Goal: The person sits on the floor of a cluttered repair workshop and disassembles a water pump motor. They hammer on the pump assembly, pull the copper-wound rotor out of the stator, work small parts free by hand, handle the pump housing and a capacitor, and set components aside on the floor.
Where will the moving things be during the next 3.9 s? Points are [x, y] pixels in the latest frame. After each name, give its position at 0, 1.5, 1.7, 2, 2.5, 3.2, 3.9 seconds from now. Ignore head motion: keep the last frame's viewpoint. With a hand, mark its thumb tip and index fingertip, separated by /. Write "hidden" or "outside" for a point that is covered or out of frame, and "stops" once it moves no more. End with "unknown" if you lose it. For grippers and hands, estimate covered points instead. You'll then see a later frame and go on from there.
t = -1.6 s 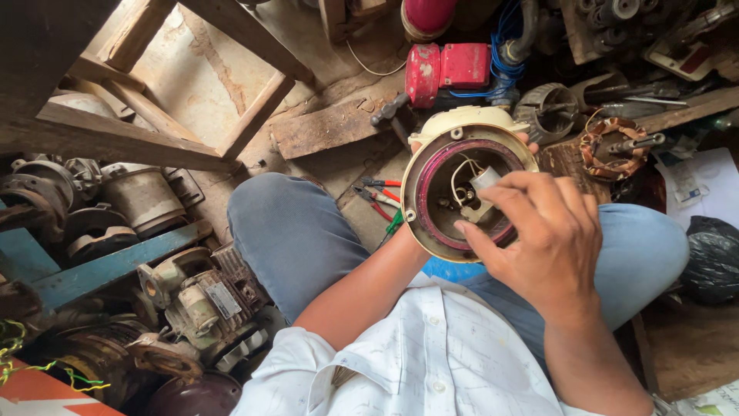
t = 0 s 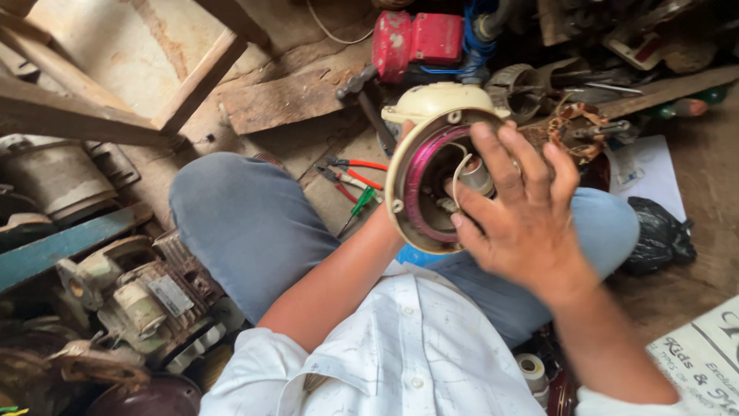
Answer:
round cream motor housing with red inner ring: [453, 181] [448, 189] [450, 179] [446, 176] [454, 216] [438, 163] [435, 173]
cream domed motor cover: [439, 101] [439, 101] [439, 101] [439, 101] [479, 131] [535, 83] [429, 160]
small white capacitor with wires: [476, 177] [472, 185] [474, 172] [469, 171] [479, 222] [461, 157] hidden
left hand: [408, 119]/[473, 122] [390, 114]/[513, 132] [384, 109]/[509, 120] [380, 108]/[498, 119] [404, 131]/[531, 191] [385, 104]/[465, 92] [384, 111]/[459, 95]

